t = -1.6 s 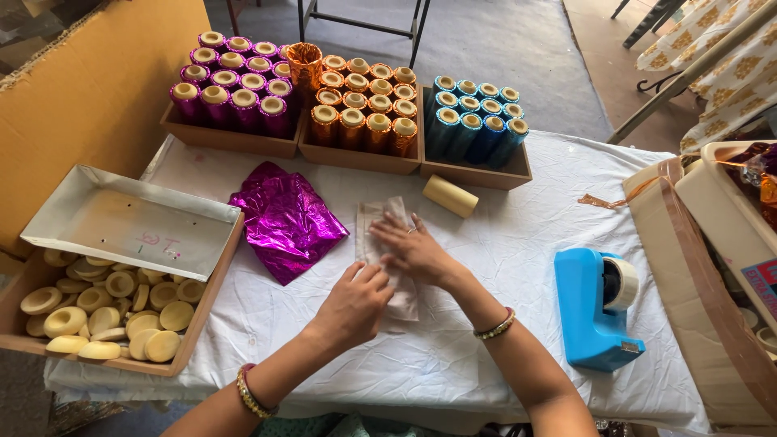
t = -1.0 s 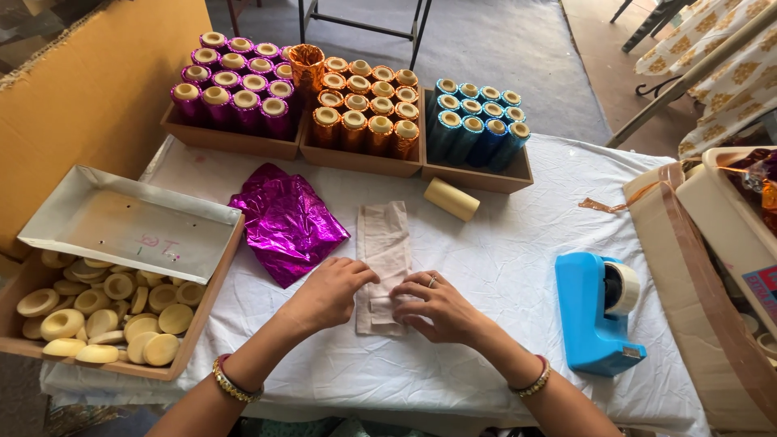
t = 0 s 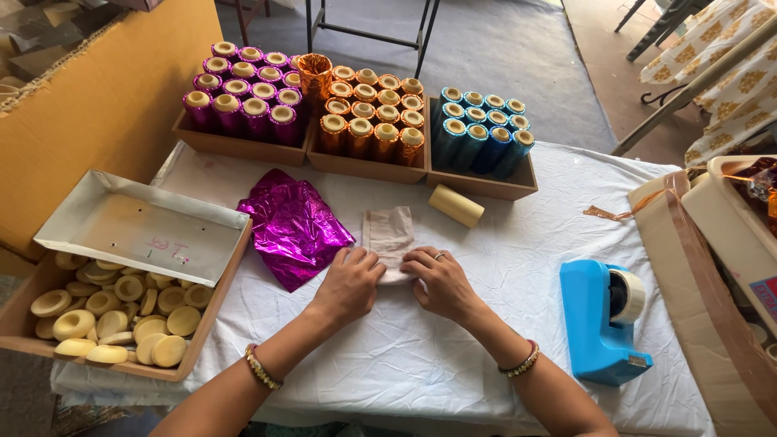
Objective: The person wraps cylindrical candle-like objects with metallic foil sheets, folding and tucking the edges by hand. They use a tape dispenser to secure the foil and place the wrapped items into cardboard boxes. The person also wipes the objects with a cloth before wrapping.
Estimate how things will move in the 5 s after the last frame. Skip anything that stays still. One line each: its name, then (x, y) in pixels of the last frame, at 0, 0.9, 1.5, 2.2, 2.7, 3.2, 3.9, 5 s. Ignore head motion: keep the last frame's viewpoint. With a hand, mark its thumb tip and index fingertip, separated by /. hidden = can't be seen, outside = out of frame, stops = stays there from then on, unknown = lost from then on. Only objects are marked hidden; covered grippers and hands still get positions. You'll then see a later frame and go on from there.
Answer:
pale beige cloth: (388, 245) (389, 250) (388, 220) (375, 193) (397, 225) (426, 220) (404, 209) (394, 217)
cream cylindrical candle: (455, 205) (455, 205) (448, 202) (412, 229) (414, 226) (430, 224) (411, 223) (396, 233)
left hand: (373, 283)/(378, 271) (366, 231)/(371, 217) (384, 223)/(377, 215) (374, 199)/(369, 197) (402, 214)/(416, 214) (434, 219)/(440, 202) (399, 208)/(412, 195) (437, 231)/(444, 214)
right hand: (417, 283)/(405, 269) (402, 236)/(409, 220) (431, 213)/(437, 193) (411, 237)/(434, 207) (407, 245)/(423, 209) (416, 241)/(441, 205) (426, 232)/(438, 209) (425, 235)/(442, 216)

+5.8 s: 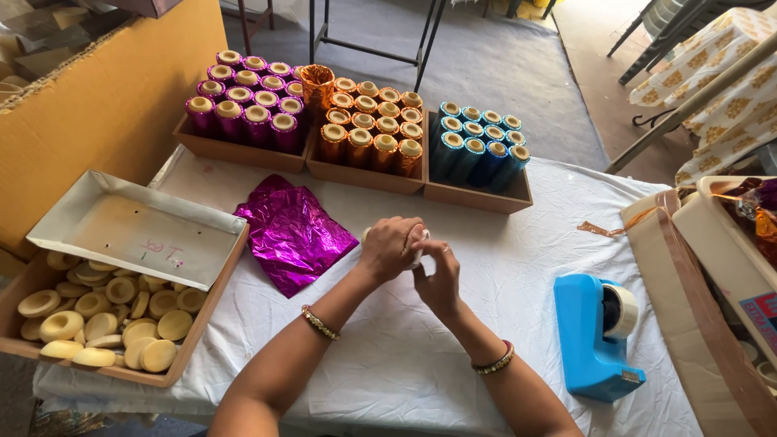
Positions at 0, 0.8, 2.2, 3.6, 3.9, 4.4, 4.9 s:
pale beige cloth: (419, 245) (368, 229) (409, 239) (398, 245) (399, 240) (408, 244) (416, 247)
left hand: (420, 226)/(417, 237) (418, 223)/(423, 227) (409, 221)/(407, 227) (397, 219)/(396, 230) (399, 216)/(399, 222) (406, 222)/(403, 236) (416, 230)/(416, 238)
right hand: (414, 257)/(418, 246) (410, 255)/(423, 237) (412, 250)/(425, 244) (406, 258)/(411, 260) (406, 254)/(417, 249) (404, 258)/(409, 257) (407, 257)/(410, 252)

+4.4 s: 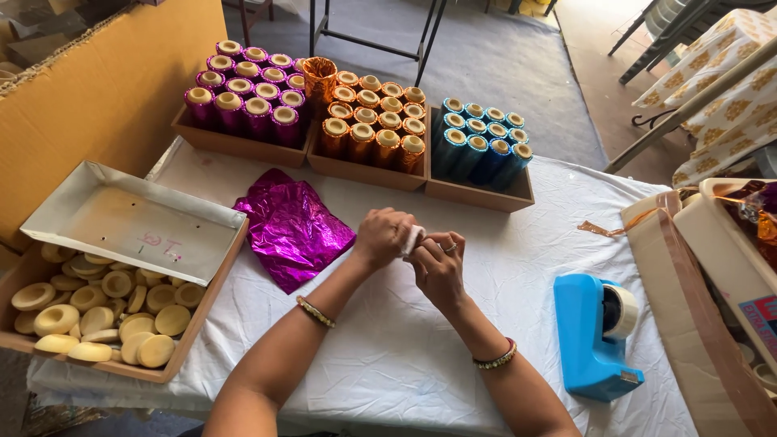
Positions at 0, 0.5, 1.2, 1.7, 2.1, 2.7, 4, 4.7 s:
pale beige cloth: (412, 240) (420, 244) (418, 242) (394, 230) (417, 250) (403, 238) (392, 233) (390, 236)
left hand: (410, 218)/(407, 232) (421, 226)/(420, 234) (416, 223)/(414, 232) (395, 212)/(396, 222) (418, 225)/(413, 239) (401, 215)/(398, 227) (392, 213)/(390, 223) (393, 214)/(394, 227)

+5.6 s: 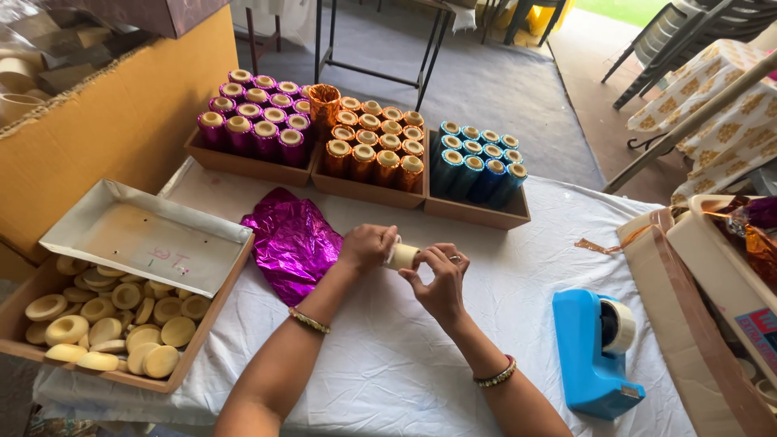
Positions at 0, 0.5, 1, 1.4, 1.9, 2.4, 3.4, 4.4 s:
pale beige cloth: (392, 250) (409, 261) (411, 256) (392, 250) (411, 262) (396, 254) (402, 260) (402, 268)
left hand: (395, 228)/(394, 240) (415, 238)/(412, 255) (410, 234)/(407, 247) (397, 230)/(399, 244) (415, 236)/(413, 254) (398, 231)/(396, 245) (407, 235)/(405, 252) (410, 240)/(408, 257)
right hand: (401, 271)/(415, 265) (407, 271)/(405, 272) (405, 268)/(415, 265) (410, 270)/(415, 265) (405, 271)/(408, 271) (403, 269)/(418, 264) (402, 274)/(407, 271) (403, 276)/(402, 278)

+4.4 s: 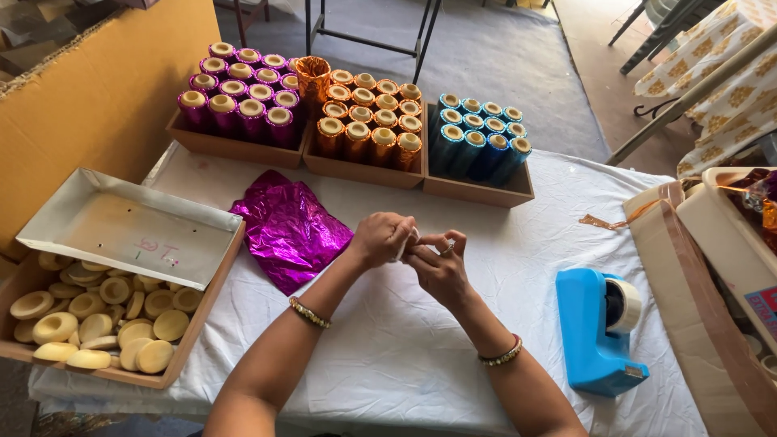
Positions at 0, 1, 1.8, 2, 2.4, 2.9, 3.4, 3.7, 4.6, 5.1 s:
pale beige cloth: (404, 248) (391, 235) (393, 237) (391, 237) (409, 256) (396, 237) (387, 239) (405, 239) (400, 238) (420, 243)
left hand: (411, 219)/(411, 236) (396, 212)/(398, 227) (396, 212)/(398, 227) (392, 212)/(394, 224) (416, 224)/(414, 240) (396, 212)/(395, 226) (393, 215)/(395, 230) (404, 217)/(401, 229) (401, 209)/(402, 223) (412, 224)/(415, 225)
right hand: (406, 256)/(405, 258) (403, 257)/(413, 251) (401, 257)/(413, 249) (404, 252)/(415, 247) (406, 257)/(406, 259) (407, 250)/(417, 246) (408, 254)/(412, 256) (407, 249)/(420, 247) (404, 254)/(415, 252) (410, 256)/(411, 255)

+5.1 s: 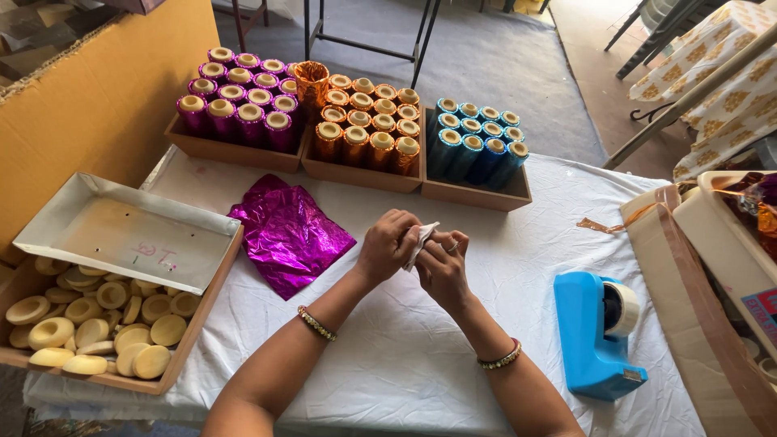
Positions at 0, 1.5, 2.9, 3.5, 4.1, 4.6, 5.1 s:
pale beige cloth: (420, 244) (415, 239) (395, 238) (391, 248) (418, 235) (391, 239) (409, 262)
left hand: (413, 225)/(416, 226) (410, 222)/(416, 232) (398, 217)/(397, 232) (405, 222)/(405, 241) (413, 225)/(418, 239) (398, 216)/(396, 237) (423, 232)/(419, 247)
right hand: (411, 257)/(412, 256) (408, 254)/(421, 251) (404, 253)/(418, 248) (398, 266)/(408, 267) (405, 261)/(412, 262) (403, 256)/(416, 248) (406, 263)/(405, 261)

